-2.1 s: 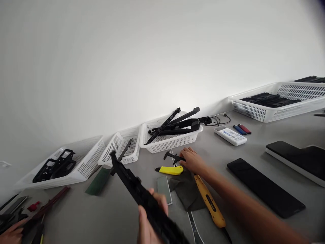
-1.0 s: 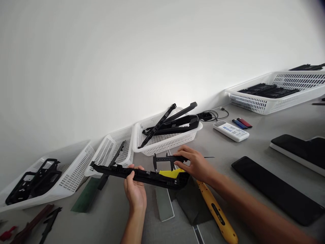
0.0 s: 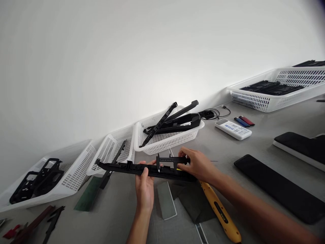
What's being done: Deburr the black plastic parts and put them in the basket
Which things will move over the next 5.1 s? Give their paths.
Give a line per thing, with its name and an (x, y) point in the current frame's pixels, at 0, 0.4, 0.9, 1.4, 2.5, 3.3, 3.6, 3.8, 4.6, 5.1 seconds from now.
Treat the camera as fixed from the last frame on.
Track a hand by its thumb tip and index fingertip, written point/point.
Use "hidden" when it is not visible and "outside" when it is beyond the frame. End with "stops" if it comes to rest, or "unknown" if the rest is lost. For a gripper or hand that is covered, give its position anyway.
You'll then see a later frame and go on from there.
black caliper: (174, 160) (173, 152) (173, 154) (175, 156) (166, 166) (177, 147) (174, 164) stops
long black plastic part with tabs: (146, 170) (141, 170) (142, 170) (143, 170) (164, 178) (161, 176) (118, 180) (43, 93) (179, 120) (165, 107)
left hand: (146, 167)/(145, 163) (141, 166)/(139, 163) (140, 167)/(139, 163) (141, 166)/(140, 162) (176, 177)/(172, 167) (160, 172)/(157, 166) (98, 169)/(104, 160) (104, 125)/(103, 114) (181, 128)/(180, 120) (159, 115)/(161, 116)
right hand: (179, 164)/(181, 160) (183, 157)/(175, 152) (179, 158)/(175, 151) (178, 159)/(181, 160) (170, 168)/(175, 167) (183, 155)/(186, 155) (181, 164)/(179, 161) stops

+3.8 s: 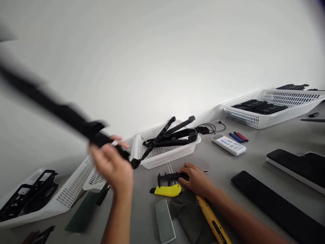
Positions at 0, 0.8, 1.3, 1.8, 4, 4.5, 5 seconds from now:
long black plastic part with tabs: (69, 117) (180, 133) (168, 118) (100, 178) (74, 176) (115, 158) (112, 174)
left hand: (112, 142)/(111, 131) (180, 143)/(179, 135) (160, 130)/(161, 131) (114, 166)/(113, 166) (50, 112)/(62, 111) (116, 123)/(112, 122) (126, 161)/(121, 155)

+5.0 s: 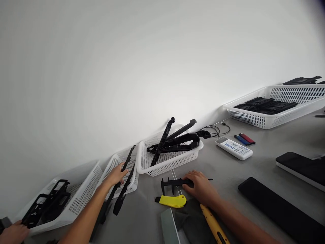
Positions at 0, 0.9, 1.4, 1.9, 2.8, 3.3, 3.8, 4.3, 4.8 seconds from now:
black caliper: (177, 183) (177, 182) (176, 182) (176, 181) (176, 178) (180, 175) (177, 181) (179, 173) (181, 163)
long black plastic part with tabs: (117, 184) (121, 185) (114, 196) stops
long black plastic part with a bent end: (162, 142) (162, 142) (165, 138) (129, 135) hidden hidden hidden (182, 233) (181, 231)
left hand: (131, 169)/(126, 163) (133, 169)/(131, 165) (163, 153)/(161, 150) (136, 153)/(134, 143) unknown
right hand: (183, 184)/(182, 182) (183, 184)/(182, 182) (182, 183)/(181, 181) (182, 182)/(181, 181) (180, 181)/(182, 181) (180, 176)/(183, 182) (178, 180)/(185, 188) (180, 175)/(183, 175) (187, 165)/(188, 165)

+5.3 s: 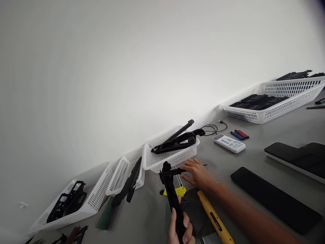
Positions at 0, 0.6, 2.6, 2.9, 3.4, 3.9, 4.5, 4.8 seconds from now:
black caliper: (177, 171) (179, 168) (178, 186) (178, 188) (176, 185) stops
long black plastic part with a bent end: (175, 205) (177, 206) hidden (171, 216) (177, 214) (176, 216) stops
right hand: (180, 174)/(179, 170) (183, 171)/(180, 165) (184, 187)/(178, 185) (179, 188)/(178, 192) (177, 185)/(178, 189) (177, 187)/(173, 184) (180, 184)/(169, 178) (178, 187)/(169, 178)

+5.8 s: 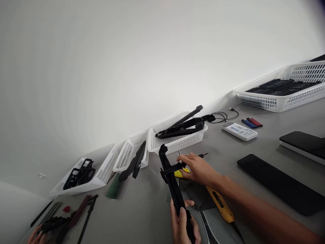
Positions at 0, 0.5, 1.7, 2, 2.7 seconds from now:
black caliper: (177, 167) (176, 167) (176, 168) (175, 189) (194, 213)
long black plastic part with a bent end: (176, 194) (175, 195) (174, 197) (169, 200) (177, 213)
left hand: (181, 205)/(190, 201) (179, 204)/(190, 201) (176, 207)/(185, 203) (170, 211)/(175, 201) (159, 208)/(178, 199)
right hand: (181, 170)/(178, 165) (184, 169)/(180, 166) (179, 172)/(176, 169) (182, 191)/(178, 189) (206, 218)/(193, 213)

